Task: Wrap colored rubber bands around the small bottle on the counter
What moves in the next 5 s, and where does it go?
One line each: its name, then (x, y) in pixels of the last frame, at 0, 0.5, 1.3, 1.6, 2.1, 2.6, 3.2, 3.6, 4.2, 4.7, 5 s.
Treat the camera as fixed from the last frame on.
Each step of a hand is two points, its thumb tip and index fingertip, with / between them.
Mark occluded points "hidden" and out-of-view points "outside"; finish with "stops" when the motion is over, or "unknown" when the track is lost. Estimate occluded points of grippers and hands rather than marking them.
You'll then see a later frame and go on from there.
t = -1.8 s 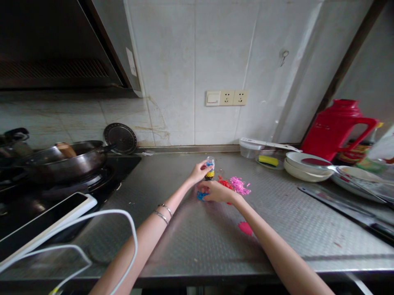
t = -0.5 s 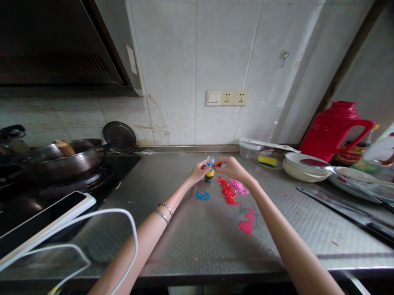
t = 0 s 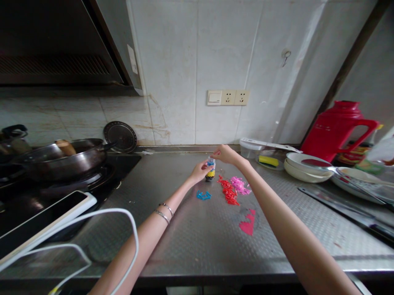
bunch of blue bands: (203, 197) (203, 197) (203, 197) (203, 197) (204, 198) (205, 165) (211, 160) hidden hidden hidden hidden
left hand: (215, 166)/(214, 163) (214, 166)/(213, 162) (203, 180)/(199, 185) (203, 199)/(200, 195) (202, 199)/(203, 201) (205, 170)/(205, 170) (211, 159)/(211, 159) (212, 155)/(212, 158) (213, 167)/(212, 165) stops
right hand: (212, 157)/(212, 158) (218, 169)/(212, 165) (210, 174)/(211, 167) (210, 174)/(210, 168) (210, 175)/(209, 168) (210, 175)/(209, 168) (209, 175)/(208, 167) (209, 175)/(209, 167) (210, 174)/(210, 167) (218, 177)/(216, 172) (223, 202)/(214, 206)

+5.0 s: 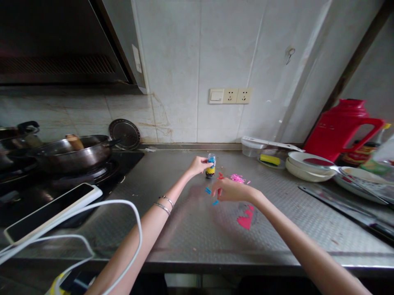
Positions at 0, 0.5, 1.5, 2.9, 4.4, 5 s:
blue band: (215, 203) (215, 194) (207, 189) hidden hidden hidden
left hand: (213, 164)/(212, 164) (213, 164)/(213, 164) (213, 164)/(213, 164) (215, 164)/(213, 164) (213, 170)/(211, 166) (215, 175)/(213, 171)
right hand: (222, 197)/(213, 200) (220, 196)/(212, 199) (213, 190)/(205, 189) (228, 167)/(224, 163) (233, 168)/(228, 163) (228, 179)/(224, 176)

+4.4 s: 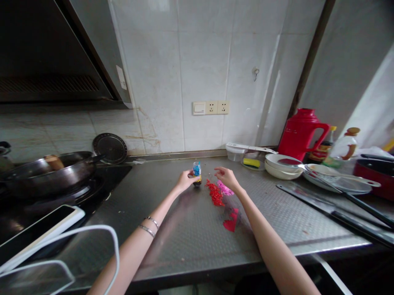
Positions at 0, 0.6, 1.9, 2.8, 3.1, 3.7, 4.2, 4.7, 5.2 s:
few red bands: (208, 182) (210, 183) (206, 182) (200, 164) (201, 162) hidden hidden hidden hidden
right hand: (218, 175)/(214, 170) (214, 185)/(211, 183) (208, 183)/(203, 180) (200, 167)/(198, 167) (200, 161)/(200, 165) (197, 158)/(199, 166) (220, 195)/(220, 197) (219, 203)/(218, 201) (220, 197)/(217, 197)

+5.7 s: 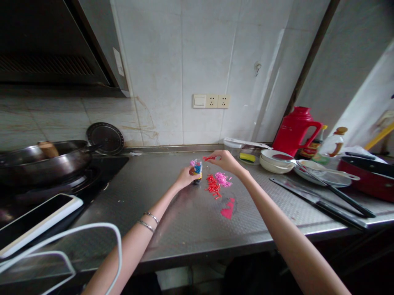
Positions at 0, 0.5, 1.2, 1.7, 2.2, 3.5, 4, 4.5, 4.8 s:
bunch of red bands: (209, 158) (201, 156) (200, 157) (199, 160) hidden hidden hidden hidden hidden
small bunch of red bands: hidden hidden hidden hidden (211, 178) (210, 177) (210, 176) (212, 175) (212, 169)
right hand: (209, 161)/(207, 161) (200, 161)/(197, 161) (201, 160)/(199, 162) (197, 152)/(199, 160) (194, 151)/(198, 163) (210, 174)/(207, 175) (212, 181)/(209, 180) (212, 178)/(208, 180) (212, 172)/(209, 173)

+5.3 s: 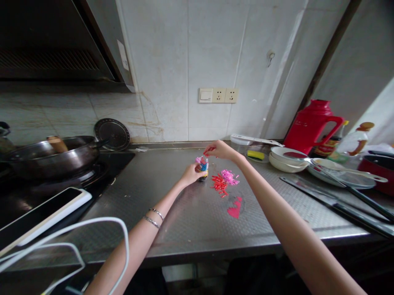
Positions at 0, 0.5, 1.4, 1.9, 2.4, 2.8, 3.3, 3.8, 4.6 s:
red band: hidden hidden (225, 211) (225, 211) (224, 209) (224, 195) hidden hidden hidden
clump of red bands: hidden hidden hidden hidden hidden (221, 187) (224, 188) (224, 180) (223, 171)
right hand: (208, 153)/(204, 155) (204, 154)/(206, 158) (203, 147)/(206, 156) (213, 164)/(211, 165) (225, 211)/(222, 209) (228, 194)/(223, 193) (228, 188)/(224, 188) (229, 181)/(224, 182) (227, 175)/(219, 172)

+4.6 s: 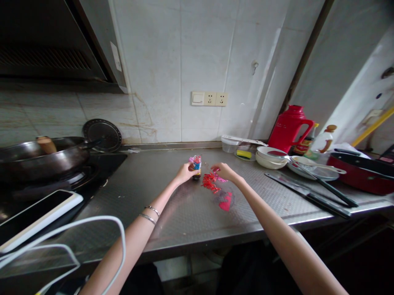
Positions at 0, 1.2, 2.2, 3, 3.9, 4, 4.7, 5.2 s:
pinch of red bands: hidden hidden (209, 185) (212, 185) (207, 180) (203, 171) (198, 156) hidden
left hand: (200, 172)/(197, 168) (200, 172)/(198, 168) (201, 166)/(196, 162) (213, 188)/(214, 191) (209, 181)/(209, 183) (207, 173)/(206, 176) (199, 155)/(199, 156) (201, 152)/(200, 153)
right hand: (218, 173)/(211, 170) (214, 173)/(208, 172) (225, 179)/(219, 180) (213, 174)/(209, 163) (198, 171)/(197, 169) stops

